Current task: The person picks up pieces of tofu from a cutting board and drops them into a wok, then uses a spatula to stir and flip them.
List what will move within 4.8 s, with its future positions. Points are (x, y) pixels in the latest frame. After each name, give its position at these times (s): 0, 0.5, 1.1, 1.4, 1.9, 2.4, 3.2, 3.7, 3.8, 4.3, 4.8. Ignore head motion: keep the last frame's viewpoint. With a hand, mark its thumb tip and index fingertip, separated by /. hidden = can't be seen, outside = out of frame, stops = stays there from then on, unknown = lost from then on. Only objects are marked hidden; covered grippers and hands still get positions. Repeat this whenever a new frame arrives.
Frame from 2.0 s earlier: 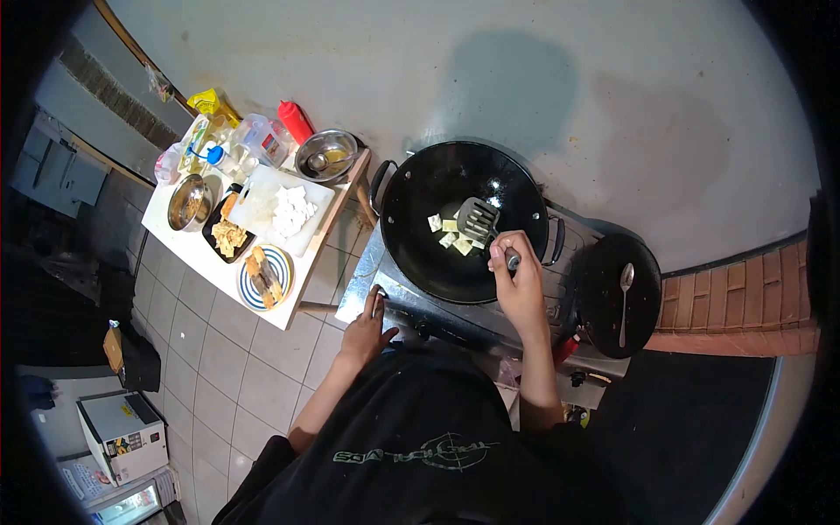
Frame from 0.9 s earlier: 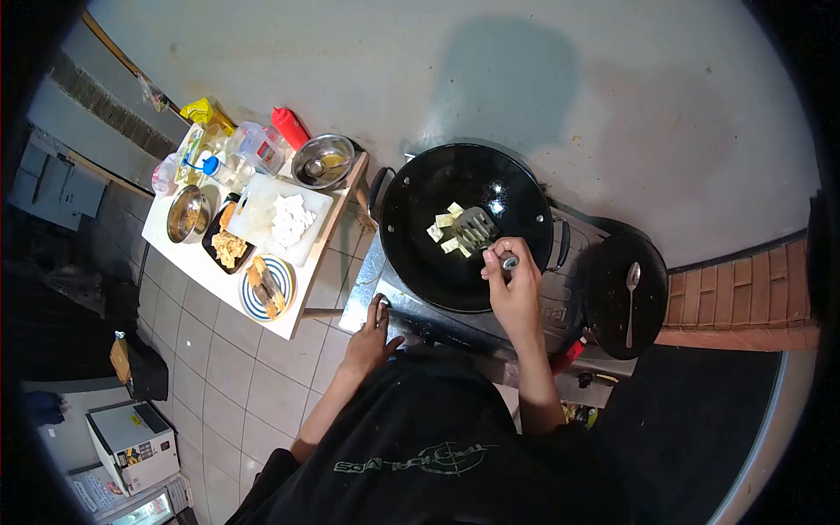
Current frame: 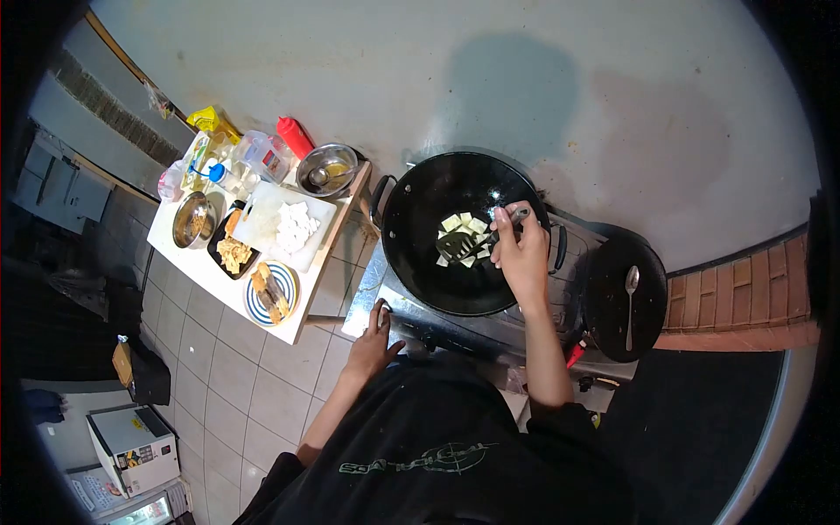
slotted spatula: (472, 240) (477, 228) (479, 222) (474, 222) (463, 218) (479, 231) (497, 225) (510, 230) (509, 226) (497, 236) (503, 236)
right hand: (498, 207)/(501, 218) (492, 209)/(500, 215) (486, 215)/(495, 216) (479, 216)/(489, 217) (476, 219)/(484, 222) (491, 241)/(498, 240) (507, 242)/(512, 242) (519, 251)/(523, 250) (516, 250)/(521, 249) stops

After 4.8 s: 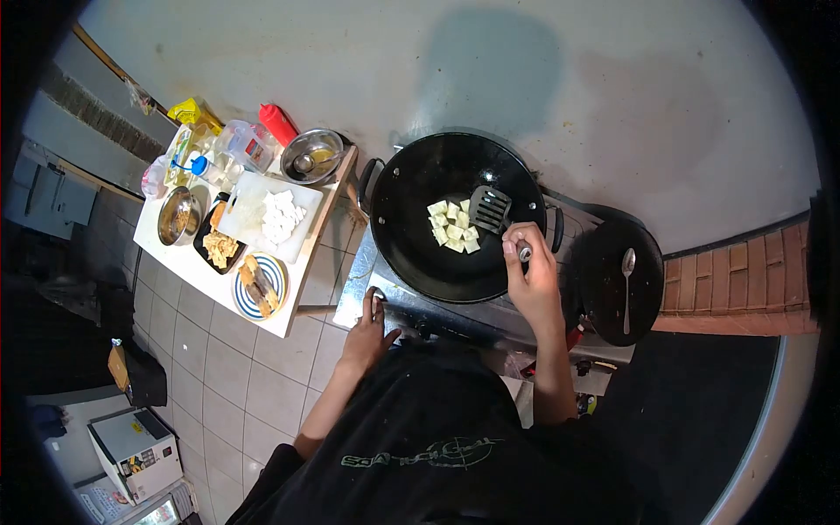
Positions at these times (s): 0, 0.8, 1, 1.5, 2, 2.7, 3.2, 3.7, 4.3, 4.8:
slotted spatula: (499, 219) (492, 209) (490, 209) (505, 211) (508, 220) (511, 220) (515, 207) (496, 218) (471, 230) (469, 241)
right hand: (509, 238)/(515, 238) (501, 234)/(506, 233) (497, 233)/(503, 232) (514, 233)/(518, 232) (515, 238)/(521, 238) (513, 237)/(520, 234) (518, 228)/(526, 227) (503, 234)/(509, 234) (495, 243)/(498, 247) (488, 262)/(493, 263)

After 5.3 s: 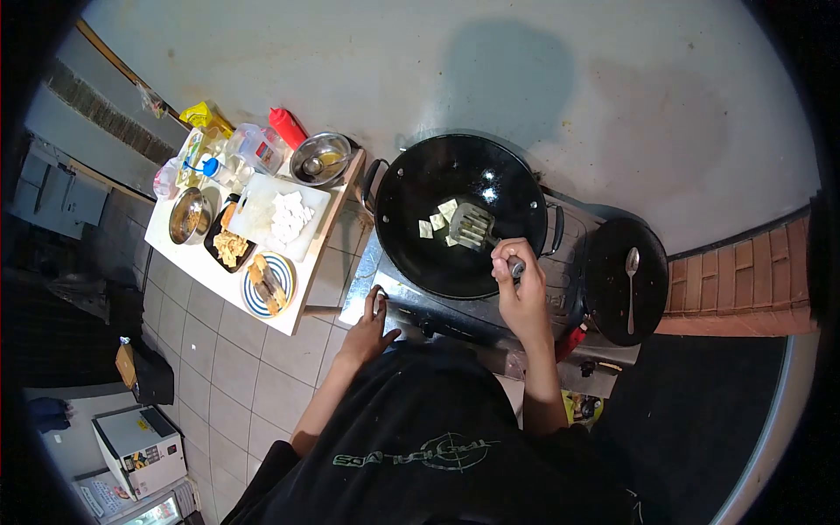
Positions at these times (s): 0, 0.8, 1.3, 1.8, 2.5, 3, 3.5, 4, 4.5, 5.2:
slotted spatula: (482, 235) (469, 216) (462, 231) (505, 211) (504, 223) (501, 230) (501, 232) (492, 208) (497, 202) (491, 215)
right hand: (497, 256)/(502, 258) (474, 246)/(481, 241) (471, 256)/(480, 254) (510, 234)/(516, 231) (511, 245)/(518, 245) (505, 255)/(514, 253) (505, 252)/(513, 251) (501, 223)/(506, 223) (500, 224)/(507, 220) (507, 223)/(511, 226)

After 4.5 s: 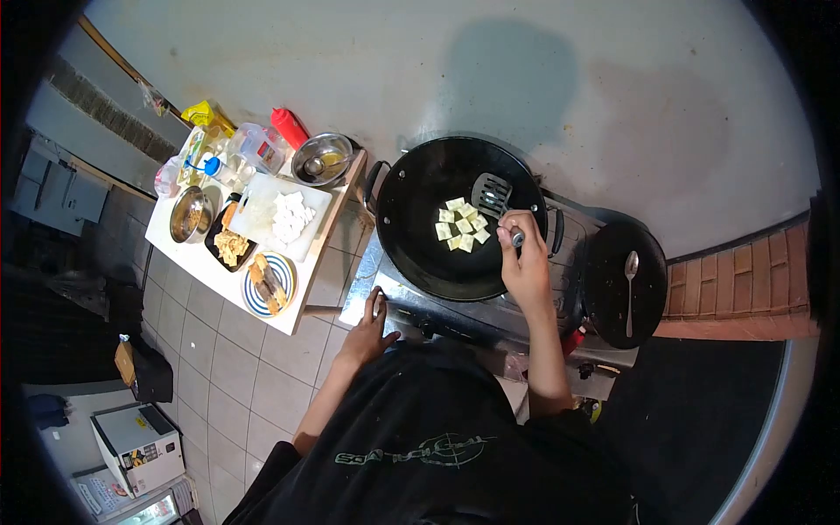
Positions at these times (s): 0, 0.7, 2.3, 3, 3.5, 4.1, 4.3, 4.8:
slotted spatula: (497, 205) (492, 218) (506, 245) (502, 239) (530, 250) (511, 230) (512, 221) (493, 215)
batch of pale tofu cubes: (461, 224) (456, 227) (468, 244) (455, 218) (490, 229) (471, 215) (470, 217) (460, 223)
left hand: (398, 333)/(381, 294) (399, 334)/(381, 295) (397, 331)/(386, 301) (402, 336)/(387, 299) (361, 326)/(357, 308) (375, 289)/(363, 296) stops
right hand: (501, 227)/(507, 223) (508, 226)/(512, 229) (507, 250)/(509, 249) (524, 248)/(528, 254) (540, 248)/(542, 250) (522, 230)/(529, 230) (528, 216)/(534, 217) (500, 220)/(508, 220)

